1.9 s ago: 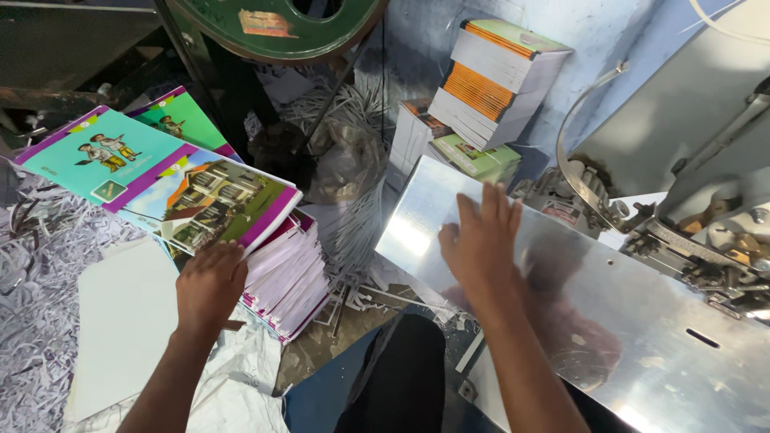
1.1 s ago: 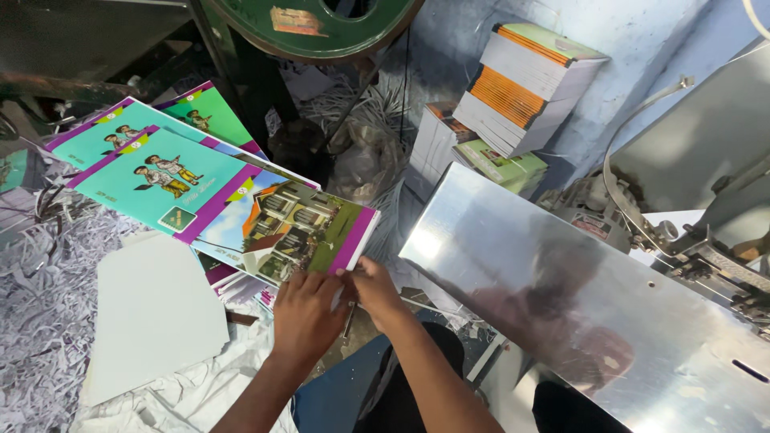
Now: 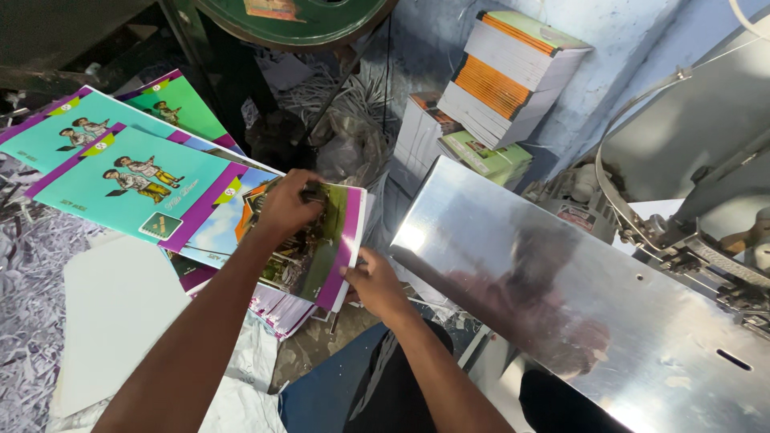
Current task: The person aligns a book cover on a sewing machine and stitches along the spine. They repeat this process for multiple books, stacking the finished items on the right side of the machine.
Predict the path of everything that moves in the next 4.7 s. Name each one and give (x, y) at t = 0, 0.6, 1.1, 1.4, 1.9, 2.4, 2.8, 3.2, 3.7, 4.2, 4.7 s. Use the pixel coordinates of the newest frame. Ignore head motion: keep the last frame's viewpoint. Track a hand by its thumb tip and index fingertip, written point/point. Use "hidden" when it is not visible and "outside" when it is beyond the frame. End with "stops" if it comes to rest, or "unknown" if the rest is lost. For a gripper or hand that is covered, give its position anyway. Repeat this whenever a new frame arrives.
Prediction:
teal and purple covered booklet: (205, 208) (202, 207) (222, 211) (264, 223) (342, 231) (353, 237) (351, 239) (362, 231) (354, 206) (360, 181) (364, 131)
left hand: (318, 205)/(317, 181) (306, 199)/(296, 187) (299, 181)/(295, 168) (330, 179)/(335, 169) (321, 181)/(324, 163) (300, 184)/(287, 169) (271, 168)/(237, 154) (229, 187)/(210, 195) (145, 189)/(151, 165) (168, 133)/(151, 111) (184, 43)/(166, 24)
right hand: (342, 268)/(341, 254) (322, 281)/(324, 268) (349, 260)/(345, 245) (406, 272)/(395, 258) (507, 300)/(487, 293) (523, 301)/(507, 295) (527, 303)/(512, 298) (533, 301)/(517, 297) (537, 277)/(518, 279) (587, 266)/(543, 252) (600, 221)/(598, 227)

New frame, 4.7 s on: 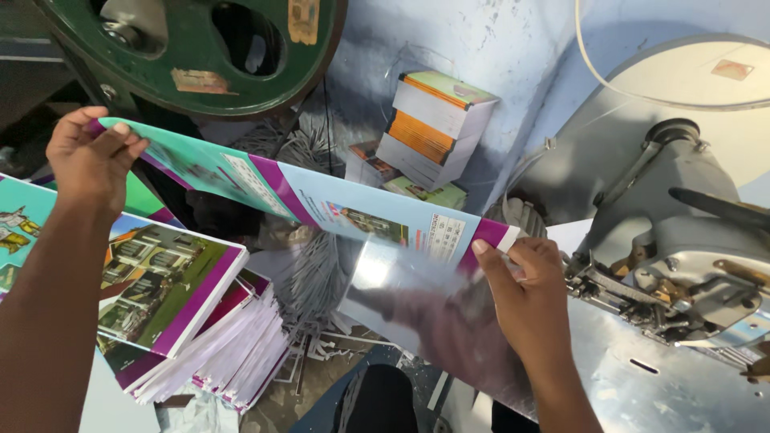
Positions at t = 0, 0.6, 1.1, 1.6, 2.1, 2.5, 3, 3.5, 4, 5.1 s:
teal and purple covered booklet: (284, 192) (278, 180) (303, 206) (326, 242) (355, 267) (388, 279) (424, 291) (440, 302) (458, 311) (465, 312)
left hand: (120, 128)/(102, 114) (128, 95)/(113, 78) (185, 114)/(182, 104) (228, 155)/(225, 143) (265, 176)/(266, 165) (295, 187)/(298, 177) (325, 194)/(326, 182) (339, 200)/(340, 189) (353, 207)/(354, 195) (359, 208)/(359, 193)
right hand: (480, 251)/(486, 255) (469, 247)/(457, 231) (467, 267)/(455, 261) (479, 284)/(484, 295) (517, 310)/(539, 325) (557, 330)/(580, 360) (602, 353)/(687, 354) (633, 367)/(700, 333) (658, 386)/(696, 339) (667, 391)/(703, 343)

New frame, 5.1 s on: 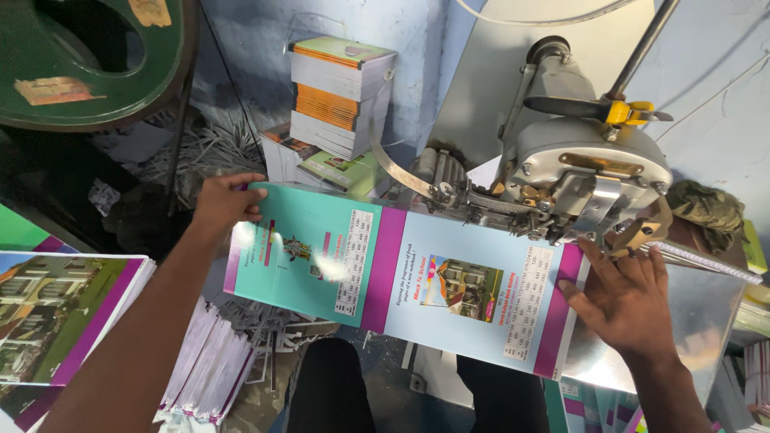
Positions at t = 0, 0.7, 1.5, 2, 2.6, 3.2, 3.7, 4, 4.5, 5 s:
teal and purple covered booklet: (385, 269) (431, 278) (443, 282) (477, 289) (490, 297) (497, 295) (532, 305) (556, 307) (583, 314) (587, 315)
left hand: (266, 194)/(263, 179) (303, 203)/(297, 181) (315, 206)/(307, 184) (345, 212)/(337, 189) (357, 219)/(352, 195) (362, 218)/(352, 192) (387, 232)/(375, 214) (398, 243)/(396, 220) (424, 250)/(424, 229) (425, 250)/(427, 230)
right hand: (564, 292)/(586, 242) (620, 302)/(646, 254) (636, 304)/(660, 256) (676, 312)/(703, 266) (702, 319)/(717, 290) (688, 296)/(722, 264) (566, 275)/(582, 237) (589, 277)/(601, 235) (619, 285)/(630, 252) (618, 282)/(636, 252)

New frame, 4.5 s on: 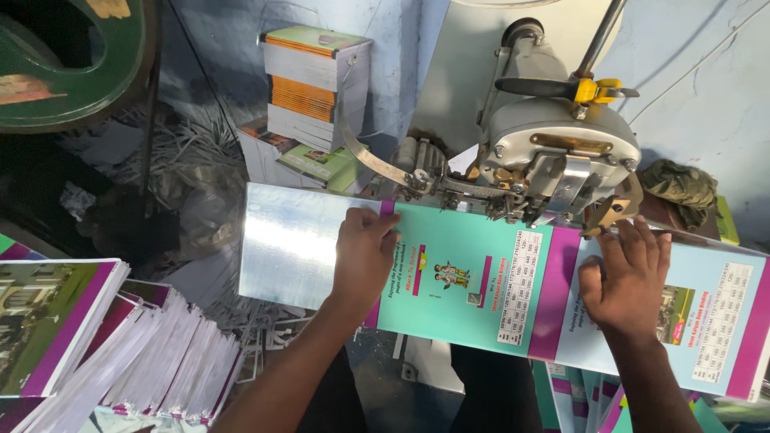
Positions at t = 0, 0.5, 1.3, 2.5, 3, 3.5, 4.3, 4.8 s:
teal and purple covered booklet: (555, 293) (560, 294) (618, 307) (680, 311) (689, 311) (708, 321) outside outside
left hand: (397, 237)/(397, 216) (399, 237)/(400, 216) (447, 249)/(456, 227) (489, 269)/(491, 240) (496, 277)/(497, 243) (504, 277)/(506, 245) (542, 303)/(548, 255) (580, 329)/(591, 285)
right hand: (590, 263)/(601, 230) (589, 260)/(607, 230) (565, 263)/(574, 224) (559, 268)/(572, 224) (568, 271)/(580, 228) (628, 290)/(635, 230) outside outside

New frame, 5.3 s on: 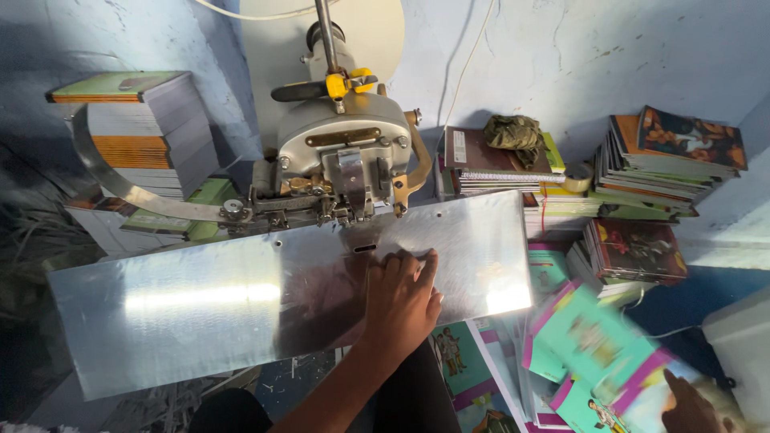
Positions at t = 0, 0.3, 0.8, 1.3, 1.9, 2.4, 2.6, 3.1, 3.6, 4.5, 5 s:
teal and purple covered booklet: (638, 375) (583, 385) (583, 385) (583, 385) hidden hidden hidden hidden hidden hidden hidden
left hand: (437, 296)/(433, 253) (437, 301)/(433, 254) (396, 287)/(398, 273) (282, 299)/(280, 293) (124, 348)/(107, 322) outside outside outside outside outside outside
right hand: (661, 381)/(676, 344) (640, 343)/(653, 305) (524, 243)/(533, 207) (342, 271)/(333, 248) (186, 278)/(160, 249) (158, 290)/(140, 249) (161, 289)/(144, 249) (157, 291)/(142, 252) (113, 303)/(94, 270) outside/(23, 404) (25, 419)/(21, 385)

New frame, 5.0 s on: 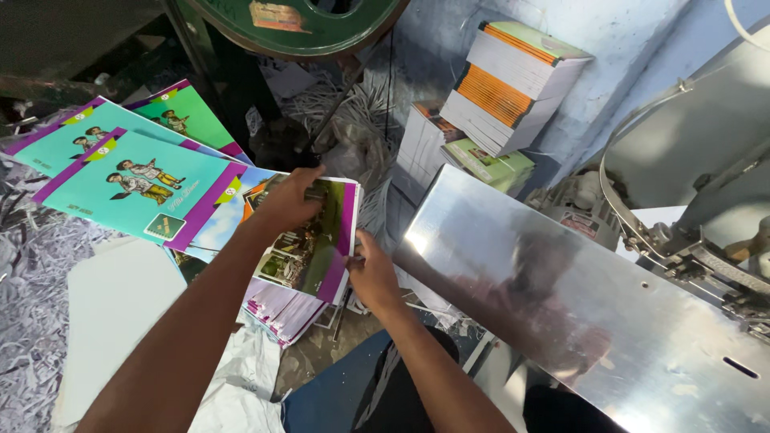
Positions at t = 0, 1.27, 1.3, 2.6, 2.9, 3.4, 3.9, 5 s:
teal and purple covered booklet: (207, 207) (192, 192) (192, 192) (387, 243) (392, 236) (397, 231) (385, 243) (399, 237)
left hand: (319, 204)/(322, 165) (291, 168)/(293, 146) (290, 167)/(296, 144) (258, 163)/(233, 152) (229, 206)/(220, 221) (161, 222)/(171, 175) (161, 194)/(159, 189) (167, 149)/(162, 142)
right hand: (347, 256)/(353, 229) (342, 240)/(338, 235) (345, 240)/(342, 235) (539, 290)/(529, 277) (536, 286)/(527, 277) (539, 281)/(528, 276) (541, 315)/(524, 279) (567, 306)/(569, 294)

